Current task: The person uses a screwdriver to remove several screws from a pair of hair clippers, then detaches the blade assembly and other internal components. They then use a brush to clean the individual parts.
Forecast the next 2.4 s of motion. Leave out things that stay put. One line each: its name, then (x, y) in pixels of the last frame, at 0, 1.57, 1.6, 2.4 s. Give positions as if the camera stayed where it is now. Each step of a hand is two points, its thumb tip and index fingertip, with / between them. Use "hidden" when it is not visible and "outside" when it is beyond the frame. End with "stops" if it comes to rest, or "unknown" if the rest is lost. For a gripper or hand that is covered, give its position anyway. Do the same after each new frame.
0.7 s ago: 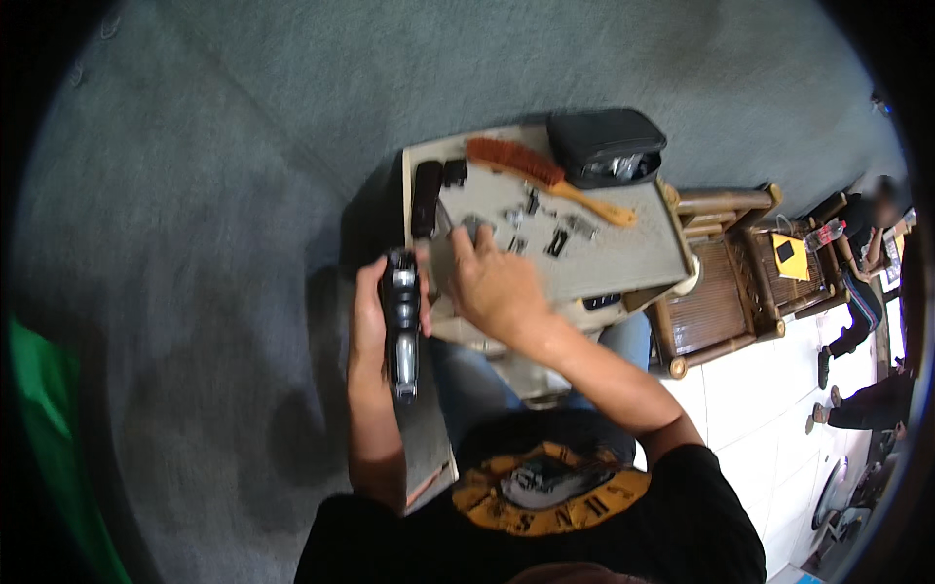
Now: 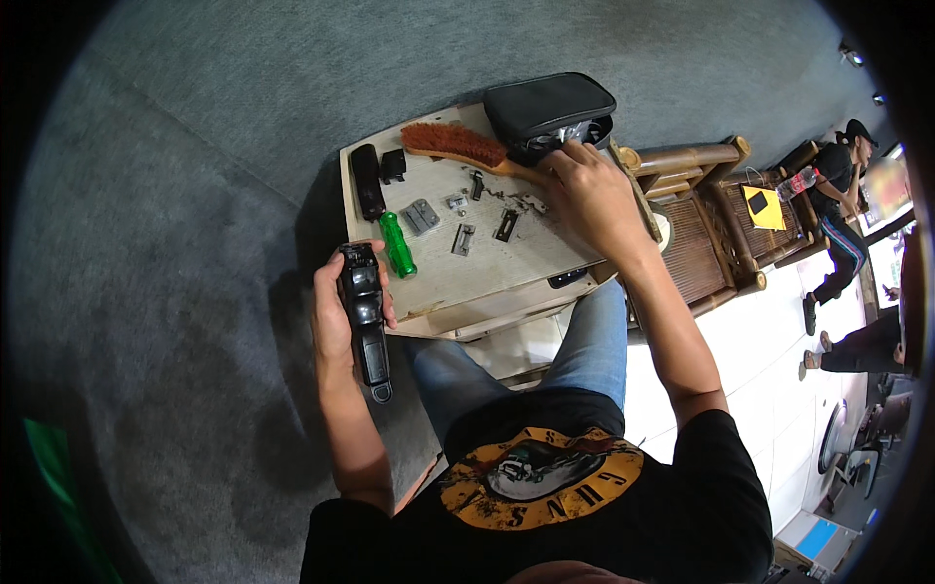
black hair clipper body: (365, 321) (314, 349) (314, 344) (308, 315)
wooden brush with reddish bristles: (497, 158) (342, 334) (345, 330) (354, 315)
left hand: (334, 255)/(381, 245) (273, 303)/(296, 299) (275, 301)/(298, 297) (292, 258)/(315, 278)
right hand: (547, 177)/(548, 167) (366, 351)/(349, 317) (366, 346)/(352, 314) (368, 329)/(362, 304)

